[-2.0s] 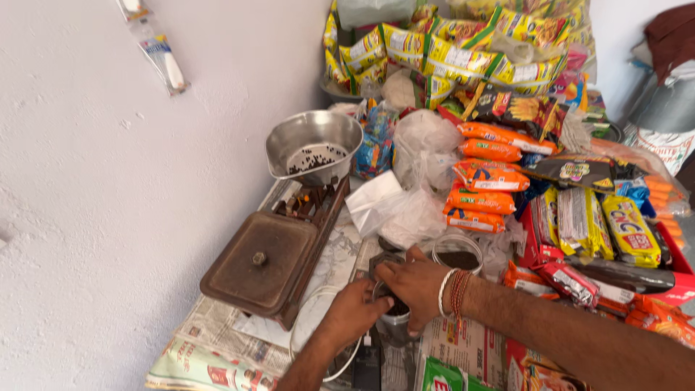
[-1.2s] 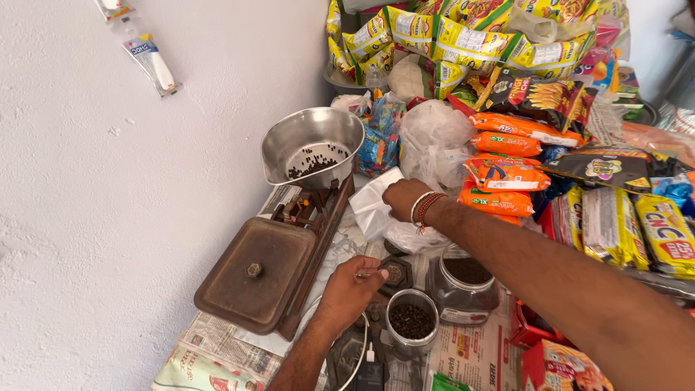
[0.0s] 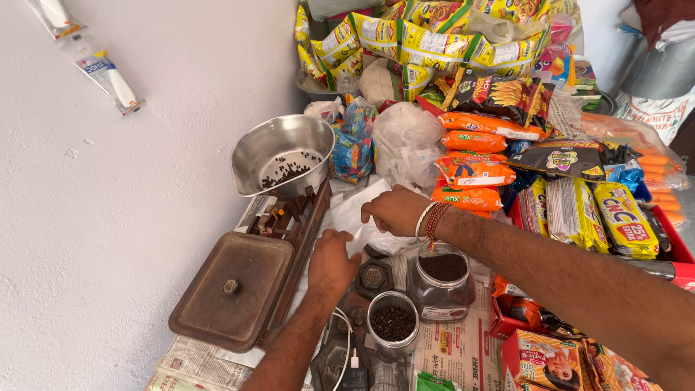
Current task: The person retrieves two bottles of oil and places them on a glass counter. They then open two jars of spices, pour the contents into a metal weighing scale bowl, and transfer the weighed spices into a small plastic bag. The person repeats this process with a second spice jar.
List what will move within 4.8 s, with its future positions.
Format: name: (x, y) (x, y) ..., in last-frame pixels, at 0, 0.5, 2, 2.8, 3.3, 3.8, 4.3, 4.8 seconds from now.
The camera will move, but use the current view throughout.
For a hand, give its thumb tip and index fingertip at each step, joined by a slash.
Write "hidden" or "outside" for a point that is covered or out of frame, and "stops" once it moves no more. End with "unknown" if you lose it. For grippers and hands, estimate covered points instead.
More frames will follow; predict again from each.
small clear plastic bag: (356, 217) (357, 217) (360, 212) (366, 204) (371, 211) (334, 267) (347, 234) (335, 245)
stack of white plastic bags: (367, 212) (367, 209) (379, 220) (354, 218) stops
left hand: (359, 258)/(349, 239) (350, 258)/(349, 256) (351, 226)/(348, 225) (357, 233)/(340, 212) (345, 237)/(348, 232) (332, 225)/(332, 225) (294, 249)/(288, 241) (284, 250)/(278, 236)
right hand: (382, 228)/(368, 221) (375, 245)/(365, 238) (386, 230)/(385, 213) (373, 172)/(380, 167) (404, 138)/(398, 118) (332, 246)/(340, 239) (383, 197)/(386, 182) (370, 199)/(362, 193)

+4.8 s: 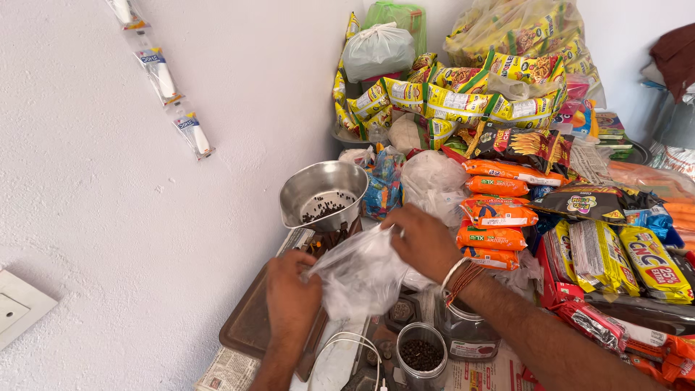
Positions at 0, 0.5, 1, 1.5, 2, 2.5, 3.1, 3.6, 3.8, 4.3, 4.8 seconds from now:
steel weighing bowl: (324, 195) (324, 195) (324, 195) (308, 186) (323, 174) (338, 200) (335, 210) (327, 202) (326, 202) (336, 206) (345, 203)
small clear plastic bag: (359, 274) (365, 278) (338, 268) (348, 282) (355, 287) (360, 306) (357, 314) (358, 308) (358, 308) (368, 287) (367, 281)
left hand: (314, 274)/(309, 261) (324, 265)/(321, 254) (285, 280)/(298, 273) (309, 274)/(310, 260) (315, 269)/(314, 260) (326, 257)/(325, 257) (320, 259)/(324, 261) (316, 255)/(321, 261) (315, 256)/(319, 259) (321, 258)/(327, 257) (326, 255)/(322, 254)
right hand: (394, 235)/(387, 229) (372, 251)/(376, 224) (356, 235)/(354, 224) (347, 185)/(359, 198) (368, 190)/(361, 195) (396, 199)/(391, 199) (393, 208)/(389, 210) (373, 256)/(381, 260) (378, 260)/(378, 265) (385, 232)/(388, 235) (395, 227)/(392, 228)

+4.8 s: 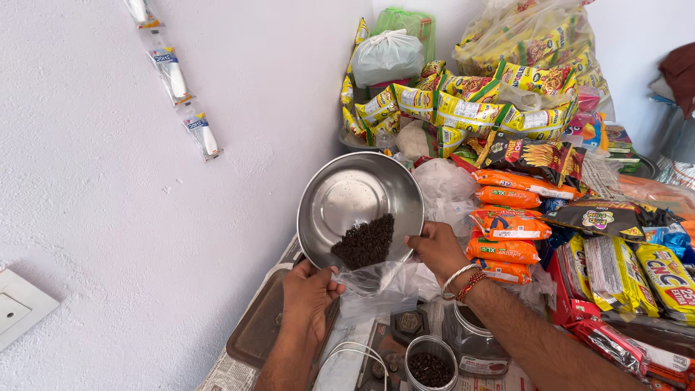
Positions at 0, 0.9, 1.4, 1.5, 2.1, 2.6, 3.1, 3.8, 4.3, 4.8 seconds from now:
steel weighing bowl: (361, 217) (364, 226) (368, 216) (369, 215) (371, 187) (329, 186) (324, 193) (324, 200) stops
small clear plastic bag: (377, 295) (371, 290) (377, 291) (375, 302) (372, 287) (376, 287) (375, 286) (378, 297) (366, 291) (362, 306)
left hand: (335, 267)/(331, 266) (333, 274)/(332, 270) (340, 272)/(342, 264) (344, 271)/(344, 262) (337, 293)/(337, 272) (341, 300)/(340, 279) (342, 296)/(341, 276) (332, 298)/(326, 275) (305, 300)/(308, 285) (315, 283)/(320, 276)
right hand: (405, 238)/(402, 239) (410, 231)/(406, 230) (417, 220)/(410, 223) (420, 219)/(413, 224) (410, 209)/(404, 217) (359, 198)/(361, 205) (356, 203)/(358, 209) (404, 266)/(394, 247) (408, 234)/(403, 230) (400, 293)/(412, 273)

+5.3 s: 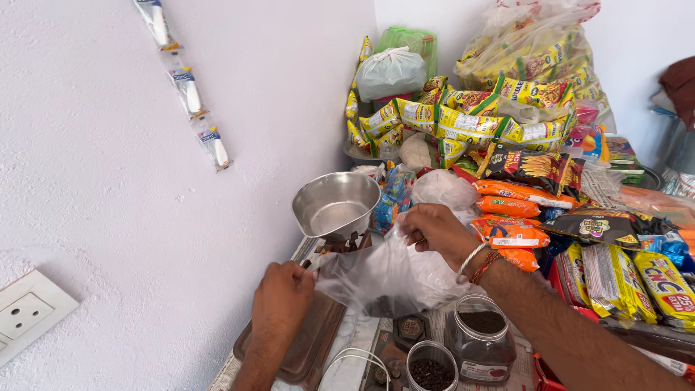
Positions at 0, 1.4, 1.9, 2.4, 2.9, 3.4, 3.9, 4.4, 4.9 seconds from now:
small clear plastic bag: (371, 280) (385, 302) (387, 312) (381, 309) (389, 298) (403, 310) (390, 300) (328, 279) outside
left hand: (312, 274)/(301, 280) (372, 260)/(361, 261) (358, 254)/(345, 255) (353, 256)/(347, 256) (357, 295)/(360, 305) (401, 343)/(396, 305) (370, 283)/(367, 276) (310, 258)/(307, 228) outside/(22, 366)
right hand: (408, 219)/(408, 226) (372, 245)/(369, 250) (375, 261)/(359, 240) (373, 269)/(362, 249) (407, 252)/(408, 251) (417, 293)/(414, 290) (390, 271)/(387, 268) (326, 297)/(310, 256) (164, 365)/(136, 380)

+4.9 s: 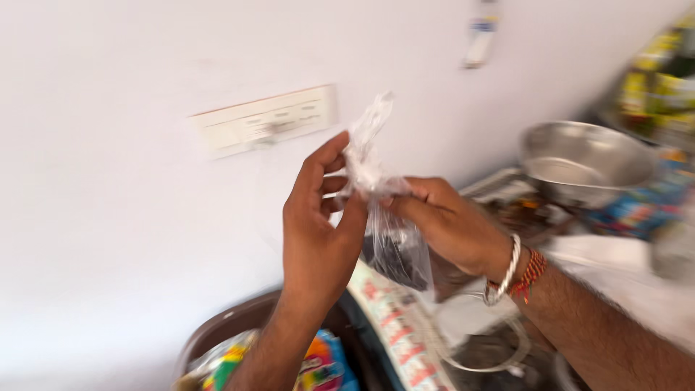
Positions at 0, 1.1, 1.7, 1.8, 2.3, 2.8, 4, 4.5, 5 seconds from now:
right hand: (392, 198)/(365, 198) outside unknown

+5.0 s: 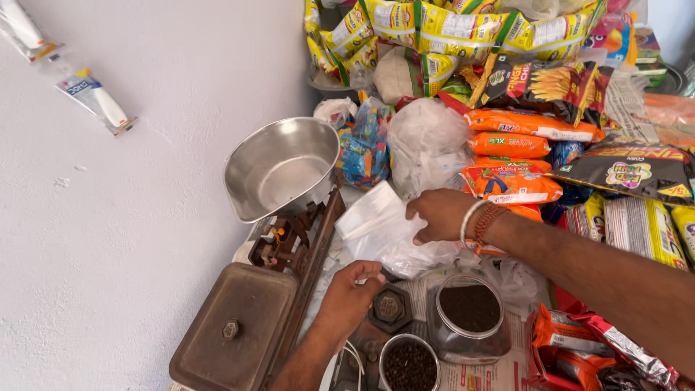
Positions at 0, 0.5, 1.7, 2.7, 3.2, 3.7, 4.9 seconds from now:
large clear jar of dark spice: (469, 320) (469, 320) (466, 345) (381, 174) (353, 131) (337, 124) (327, 133)
stack of white plastic bags: (389, 230) (373, 230) (389, 264) stops
left hand: (381, 279)/(381, 271) (375, 291)/(378, 284) (463, 371)/(448, 352) (381, 356)/(343, 296) (366, 310)/(331, 254) (344, 316)/(314, 271) (342, 311)/(320, 275)
right hand: (417, 243)/(415, 219) (388, 227)/(382, 215) (453, 310)/(447, 278) (381, 235)/(382, 133) (360, 183)/(335, 88) (348, 172)/(309, 90) (343, 171)/(289, 105)

